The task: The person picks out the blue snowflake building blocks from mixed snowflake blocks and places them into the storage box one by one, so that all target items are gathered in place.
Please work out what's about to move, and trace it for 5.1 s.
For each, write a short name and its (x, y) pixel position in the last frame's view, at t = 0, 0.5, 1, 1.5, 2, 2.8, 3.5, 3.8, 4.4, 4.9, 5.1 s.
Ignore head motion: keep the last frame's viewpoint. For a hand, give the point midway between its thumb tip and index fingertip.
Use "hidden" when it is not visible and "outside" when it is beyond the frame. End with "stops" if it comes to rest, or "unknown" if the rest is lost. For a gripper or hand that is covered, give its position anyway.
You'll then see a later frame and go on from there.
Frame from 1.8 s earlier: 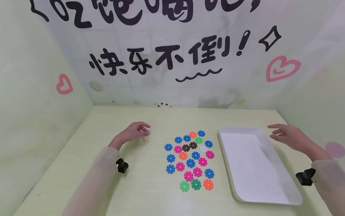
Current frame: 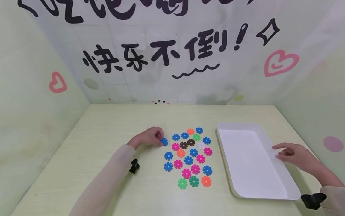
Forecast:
blue snowflake block: (164, 142) (179, 138) (217, 151) (233, 160) (232, 164) (232, 168) stops
left hand: (163, 142) (178, 137) (217, 149) (238, 158) (236, 162) (235, 165) (233, 156) (213, 161) (210, 171) stops

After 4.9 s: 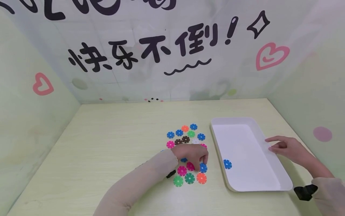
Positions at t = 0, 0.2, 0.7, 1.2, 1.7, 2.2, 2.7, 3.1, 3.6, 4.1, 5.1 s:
blue snowflake block: (203, 168) (203, 167) (205, 167) (226, 157) stops
left hand: (203, 169) (203, 169) (208, 165) (230, 155) (232, 153) (229, 153) (227, 146) (207, 131) (196, 127) stops

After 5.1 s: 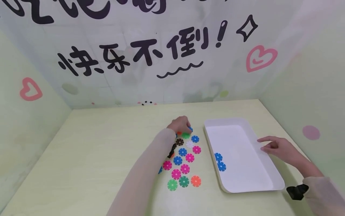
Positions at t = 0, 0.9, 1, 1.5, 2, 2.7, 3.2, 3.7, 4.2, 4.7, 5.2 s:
blue snowflake block: (190, 130) (199, 129) (201, 129) (215, 135) (216, 141) (215, 146) stops
left hand: (192, 130) (201, 126) (203, 126) (217, 133) (219, 139) (218, 143) (219, 142) (205, 132) (196, 138) stops

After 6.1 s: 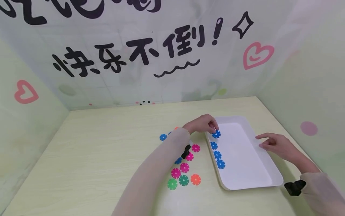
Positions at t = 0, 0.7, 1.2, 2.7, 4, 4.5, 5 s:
blue snowflake block: (172, 134) (172, 134) (172, 134) (172, 135) (185, 130) (207, 126) (210, 127)
left hand: (218, 132) (215, 134) (215, 134) (173, 133) (188, 129) (210, 125) (213, 124)

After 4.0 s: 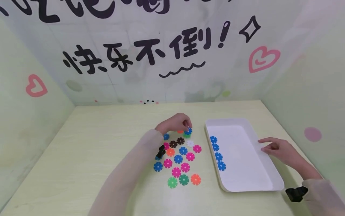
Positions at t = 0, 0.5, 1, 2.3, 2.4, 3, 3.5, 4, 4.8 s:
blue snowflake block: (188, 131) (210, 127) (213, 128) (212, 132) stops
left hand: (191, 129) (213, 126) (216, 125) (215, 129) (216, 128) (199, 119) (170, 131) (165, 137) (164, 137)

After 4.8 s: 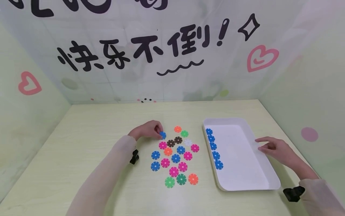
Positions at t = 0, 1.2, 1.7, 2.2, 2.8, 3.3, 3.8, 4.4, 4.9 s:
blue snowflake block: (162, 135) (218, 143) (233, 157) (232, 163) stops
left hand: (162, 136) (220, 141) (237, 155) (236, 160) (234, 156) (206, 141) (183, 148) stops

